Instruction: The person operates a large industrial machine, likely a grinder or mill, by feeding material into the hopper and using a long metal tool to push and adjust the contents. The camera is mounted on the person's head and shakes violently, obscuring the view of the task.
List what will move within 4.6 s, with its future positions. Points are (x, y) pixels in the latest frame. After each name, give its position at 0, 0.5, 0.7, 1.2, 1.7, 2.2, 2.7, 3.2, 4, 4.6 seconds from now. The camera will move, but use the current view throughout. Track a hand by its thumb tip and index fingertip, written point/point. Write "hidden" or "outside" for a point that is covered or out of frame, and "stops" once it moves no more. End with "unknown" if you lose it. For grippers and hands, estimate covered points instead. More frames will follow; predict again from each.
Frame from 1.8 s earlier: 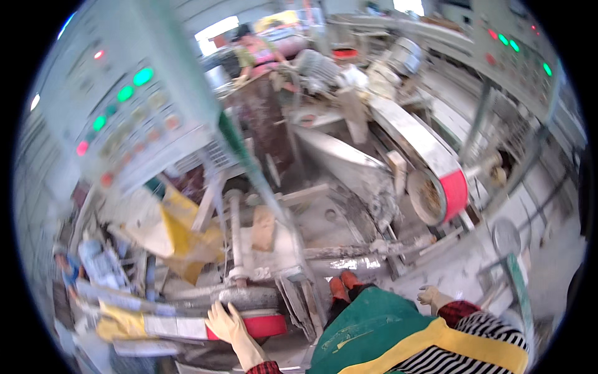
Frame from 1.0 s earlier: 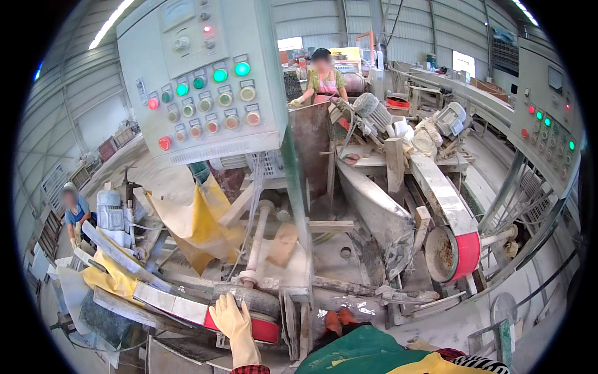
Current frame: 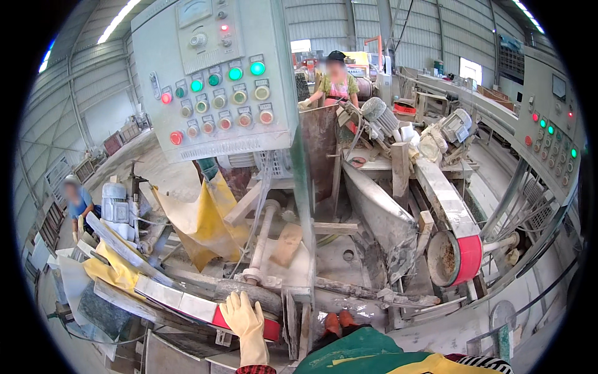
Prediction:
small white stone tile: (198, 308) (198, 308) (198, 308) (198, 308) (198, 308) (198, 308) (198, 308) (199, 313) (450, 238) (463, 231)
left hand: (255, 307)/(240, 297) (261, 308)/(247, 296) (263, 309)/(249, 297) (269, 311)/(256, 300) (267, 308)/(254, 296) (237, 302)/(224, 297) (260, 301)/(251, 292) (261, 316)/(264, 300) (252, 301)/(252, 295) (227, 302)/(220, 293)
right hand: (413, 355)/(412, 351) (404, 344)/(405, 341) (403, 343)/(404, 340) (404, 339)/(404, 336) (405, 337)/(405, 334) (406, 331)/(408, 325) (244, 296)/(238, 280) (222, 330)/(210, 306) (444, 245)/(446, 243) (460, 237)/(463, 238)

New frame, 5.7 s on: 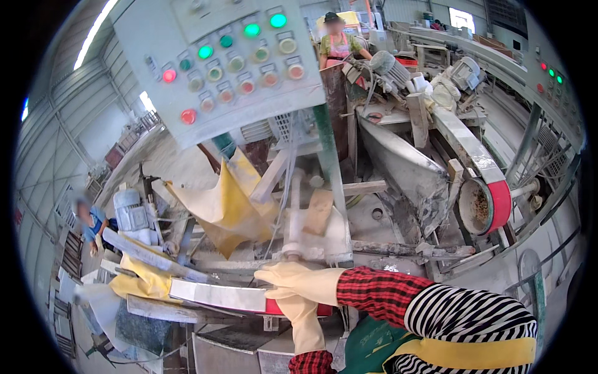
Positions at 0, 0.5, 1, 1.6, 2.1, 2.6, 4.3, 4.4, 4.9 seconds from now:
small white stone tile: (248, 299) (246, 298) (279, 255) (489, 191) (492, 186) (495, 181) (490, 173) stops
small white stone tile: (213, 295) (213, 295) (213, 295) (213, 295) (213, 295) (213, 295) (213, 295) (213, 295) (236, 302)
left hand: (309, 283)/(296, 271) (320, 284)/(306, 270) (315, 285)/(306, 278) (280, 281)/(270, 271) (278, 283)/(269, 272) (288, 280)/(277, 269) (312, 287)/(299, 276) (316, 280)/(302, 270) (328, 287)/(315, 272)
right hand: (270, 293)/(260, 278) (259, 303)/(258, 291) (296, 251)/(293, 249) (481, 196)/(486, 192) (483, 188)/(491, 192) (484, 197)/(495, 189) (311, 260)/(304, 247) (285, 282)/(276, 264) (269, 317)/(267, 300)

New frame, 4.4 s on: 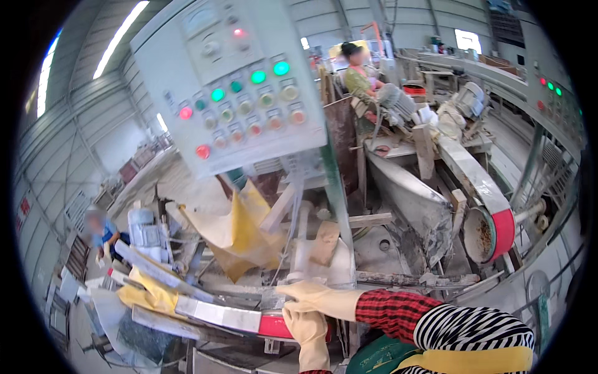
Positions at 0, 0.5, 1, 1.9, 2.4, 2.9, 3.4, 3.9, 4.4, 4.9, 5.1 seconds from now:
small white stone tile: (243, 321) (244, 320) (247, 320) (403, 238) (509, 221) (509, 204) (504, 202) stops
left hand: (319, 305)/(307, 295) (330, 313)/(319, 298) (337, 316)/(325, 300) (325, 318)/(318, 311) (285, 304)/(277, 292) (287, 308)/(279, 293) (292, 307)/(280, 295) (304, 307)/(292, 297) (288, 301)/(281, 289) (283, 300)/(274, 288) (285, 303)/(276, 292)
right hand: (289, 305)/(282, 288) (271, 336)/(271, 321) (264, 335)/(264, 324) (405, 239)/(403, 234) (496, 230)/(506, 224) (491, 221)/(502, 216) (489, 243)/(501, 240) (453, 354)/(453, 348) (443, 353)/(442, 351) (457, 357)/(455, 352) unknown

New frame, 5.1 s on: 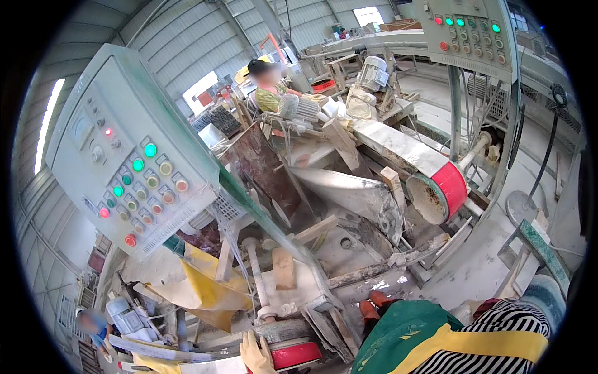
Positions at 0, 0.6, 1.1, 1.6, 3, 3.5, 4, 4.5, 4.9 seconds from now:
left hand: (264, 336)/(251, 328) (268, 335)/(255, 328) (272, 333)/(259, 326) (277, 332)/(263, 325) (291, 329)/(276, 322) (296, 328)/(282, 320) (295, 338)/(290, 329) (303, 335)/(295, 325) (308, 331)/(298, 323)

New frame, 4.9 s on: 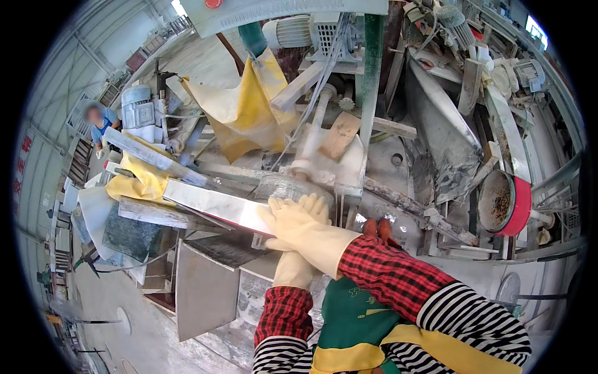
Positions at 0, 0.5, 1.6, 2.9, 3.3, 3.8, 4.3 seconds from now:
small white stone tile: (259, 218) (367, 170) (517, 183) (524, 177) stops
small white stone tile: (227, 208) (227, 208) hidden (248, 208) (355, 137) (518, 198) (519, 191)
left hand: (329, 220)/(325, 205) (333, 224)/(332, 210) (279, 204)/(272, 191) (323, 227)/(311, 203) (312, 212)/(304, 197) (272, 193)/(265, 180) (270, 198)/(260, 189)
right hand: (274, 234)/(274, 200) (334, 197)/(344, 159) (514, 188)/(519, 193) (267, 218)/(260, 198) (350, 141)/(348, 140) (508, 199)/(513, 202) (506, 194)/(512, 200)

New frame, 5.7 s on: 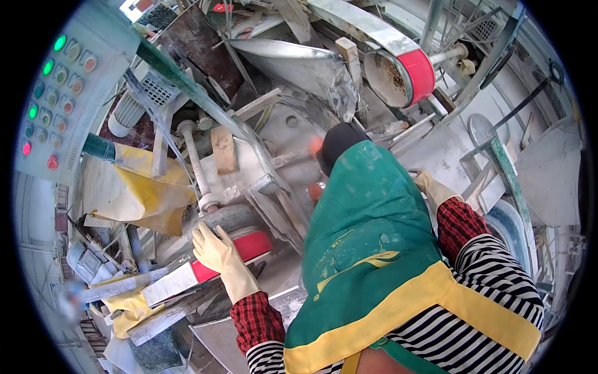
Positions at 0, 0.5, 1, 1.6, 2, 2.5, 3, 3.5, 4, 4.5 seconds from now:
small white stone tile: (182, 279) (182, 279) (182, 279) (182, 279) (200, 277) (225, 131) (412, 60) (401, 55) (399, 50) (399, 50)
left hand: (218, 228)/(202, 224) (219, 230)/(203, 227) (226, 227)/(208, 222) (229, 227)/(211, 216) (231, 230)/(216, 217) (234, 230)/(218, 219) (208, 241)/(197, 232) (212, 240)/(199, 236) (217, 237)/(202, 232) (227, 234)/(210, 228)
right hand: (405, 178)/(404, 169) (393, 178)/(391, 173) (394, 180)/(391, 174) (215, 192)/(201, 180) (209, 279)/(200, 268) (229, 144)/(228, 139) (409, 66)/(415, 61) (398, 63)/(403, 64) (384, 62)/(395, 56) (273, 132)/(273, 130)

